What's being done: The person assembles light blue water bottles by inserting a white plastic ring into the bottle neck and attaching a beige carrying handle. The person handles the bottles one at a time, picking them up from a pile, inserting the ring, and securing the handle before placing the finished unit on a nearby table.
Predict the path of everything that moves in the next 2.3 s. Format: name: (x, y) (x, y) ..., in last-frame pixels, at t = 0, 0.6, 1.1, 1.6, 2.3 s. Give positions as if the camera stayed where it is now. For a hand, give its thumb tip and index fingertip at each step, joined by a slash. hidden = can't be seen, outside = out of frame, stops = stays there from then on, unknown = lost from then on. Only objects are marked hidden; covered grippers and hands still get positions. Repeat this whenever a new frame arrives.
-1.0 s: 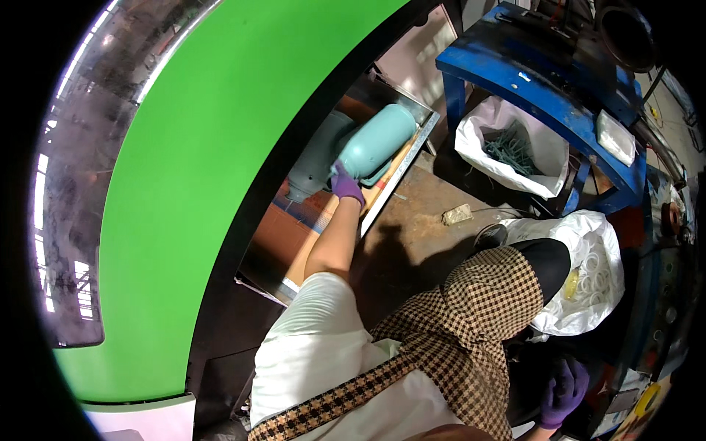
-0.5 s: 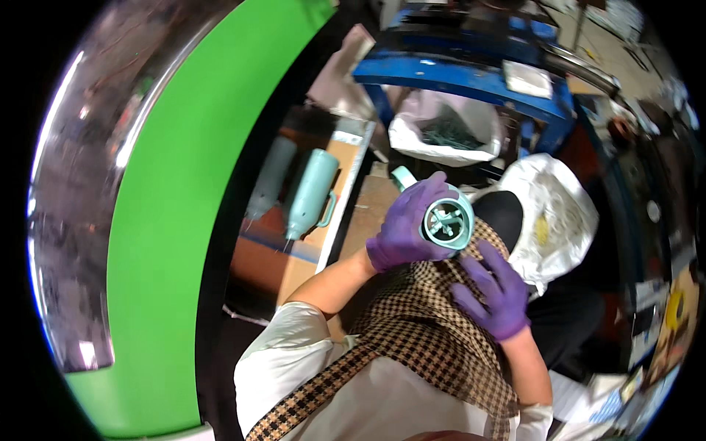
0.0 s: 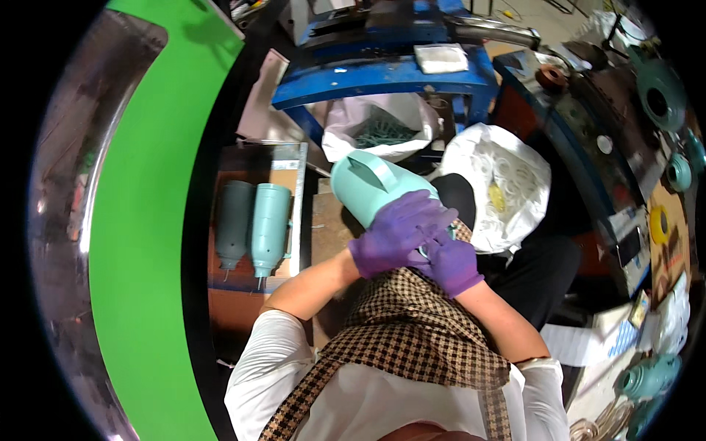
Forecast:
light blue bottle: (384, 196) (364, 157) (384, 210) (383, 213) (373, 201)
white plastic ring: hidden hidden (511, 168) (456, 243) (420, 225)
left hand: (440, 263)/(453, 216) (373, 202)/(326, 150) (400, 235)/(386, 194) (401, 242)/(380, 182) (429, 245)/(431, 192)
right hand: (412, 259)/(419, 235) (484, 191)/(490, 188) (505, 168)/(509, 165) (458, 260)/(461, 252) (422, 238)/(413, 224)

